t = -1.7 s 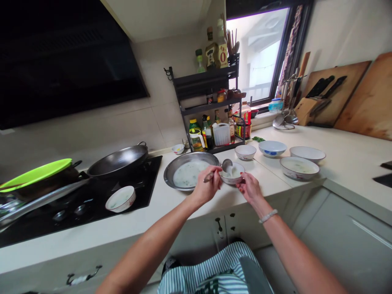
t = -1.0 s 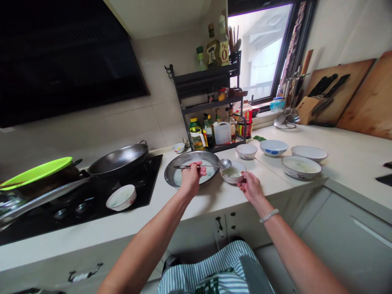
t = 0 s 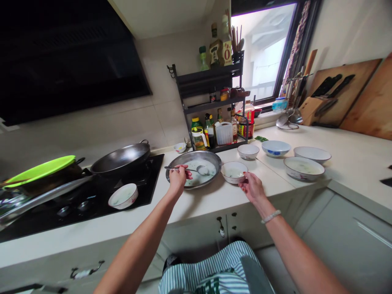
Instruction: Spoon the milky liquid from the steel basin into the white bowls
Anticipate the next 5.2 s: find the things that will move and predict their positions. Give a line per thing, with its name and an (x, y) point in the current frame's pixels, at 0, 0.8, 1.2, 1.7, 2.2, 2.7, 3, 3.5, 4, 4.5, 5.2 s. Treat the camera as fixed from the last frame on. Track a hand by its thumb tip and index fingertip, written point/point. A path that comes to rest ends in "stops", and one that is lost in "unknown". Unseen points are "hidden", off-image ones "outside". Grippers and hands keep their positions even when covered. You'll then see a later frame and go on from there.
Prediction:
long-handled steel ladle: (190, 170) (190, 167) (190, 166) (191, 167) (194, 164) (214, 166) (223, 172) (203, 162) (194, 172) (188, 171) (188, 169)
left hand: (183, 167)/(187, 166) (182, 165)/(185, 163) (183, 165)/(186, 163) (184, 164)/(186, 163) (186, 161)/(189, 160) (208, 159)/(212, 161) (223, 174)/(227, 176) (194, 161)/(196, 160) (192, 170)/(194, 171) (182, 168)/(184, 167) (181, 167)/(184, 165)

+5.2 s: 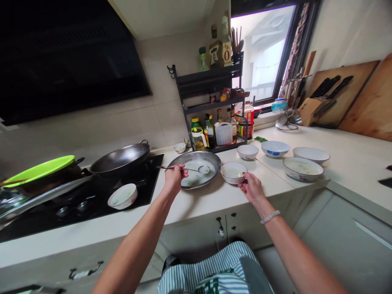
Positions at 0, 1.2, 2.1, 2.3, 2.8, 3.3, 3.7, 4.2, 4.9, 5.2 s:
long-handled steel ladle: (188, 169) (192, 165) (223, 174) (221, 173) (193, 165) (195, 168) (191, 168) stops
left hand: (181, 167)/(183, 165) (184, 164)/(187, 162) (223, 177)/(228, 180) (222, 175)/(226, 177) (186, 163)/(189, 162) (192, 166)/(195, 166) (183, 166)/(187, 163) stops

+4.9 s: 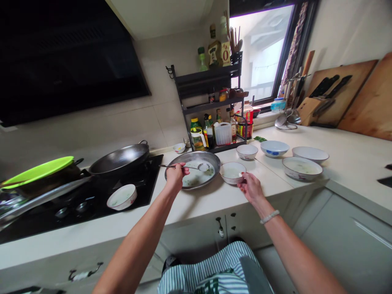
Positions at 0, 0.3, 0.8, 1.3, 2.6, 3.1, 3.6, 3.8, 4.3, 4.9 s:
long-handled steel ladle: (190, 167) (190, 167) (190, 164) (204, 161) (193, 168) (191, 172) stops
left hand: (182, 166)/(184, 164) (183, 164)/(184, 163) (181, 163)/(185, 160) (196, 159)/(199, 157) (188, 166)/(191, 166) (185, 169)/(188, 168) (182, 167)/(184, 165) stops

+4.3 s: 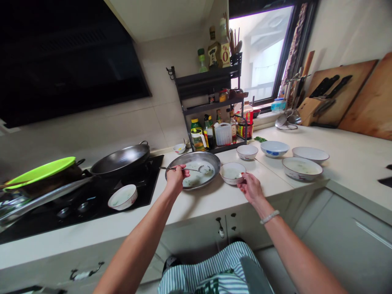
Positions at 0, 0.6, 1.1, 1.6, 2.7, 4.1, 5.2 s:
long-handled steel ladle: (189, 170) (190, 170) (190, 170) (190, 166) (216, 166) (185, 170) (187, 168)
left hand: (183, 167)/(184, 166) (182, 167)/(185, 166) (182, 168)/(185, 165) (182, 165)/(185, 163) (212, 165)/(216, 166) (178, 168)/(181, 166) (180, 167)/(183, 165)

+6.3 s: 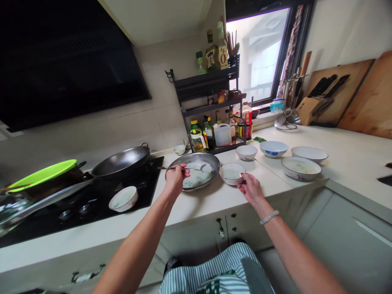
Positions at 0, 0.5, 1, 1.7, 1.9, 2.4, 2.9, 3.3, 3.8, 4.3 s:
long-handled steel ladle: (190, 168) (198, 165) (215, 168) (196, 166) (189, 170) (184, 174) (183, 172) (184, 171) (186, 170) (188, 168)
left hand: (183, 167)/(185, 165) (190, 163)/(194, 161) (216, 168)/(219, 168) (190, 163)/(193, 163) (184, 167)/(187, 168) (179, 171)/(182, 171) (176, 170)/(179, 168) (177, 169)/(180, 167) (180, 168)/(182, 167) (181, 166)/(184, 164)

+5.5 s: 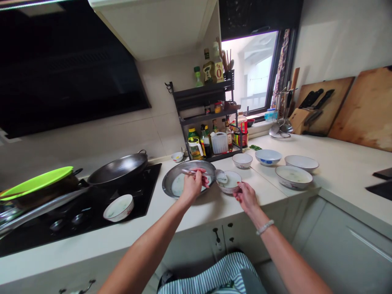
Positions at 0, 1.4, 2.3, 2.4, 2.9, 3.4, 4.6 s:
long-handled steel ladle: (206, 175) (182, 184) (181, 181) (180, 181) (174, 182) (173, 183) (171, 178)
left hand: (202, 170)/(206, 171) (177, 180)/(180, 180) (173, 179)/(177, 177) (173, 179)/(176, 177) (168, 180)/(170, 178) (167, 182)/(169, 180) (164, 176)/(167, 174)

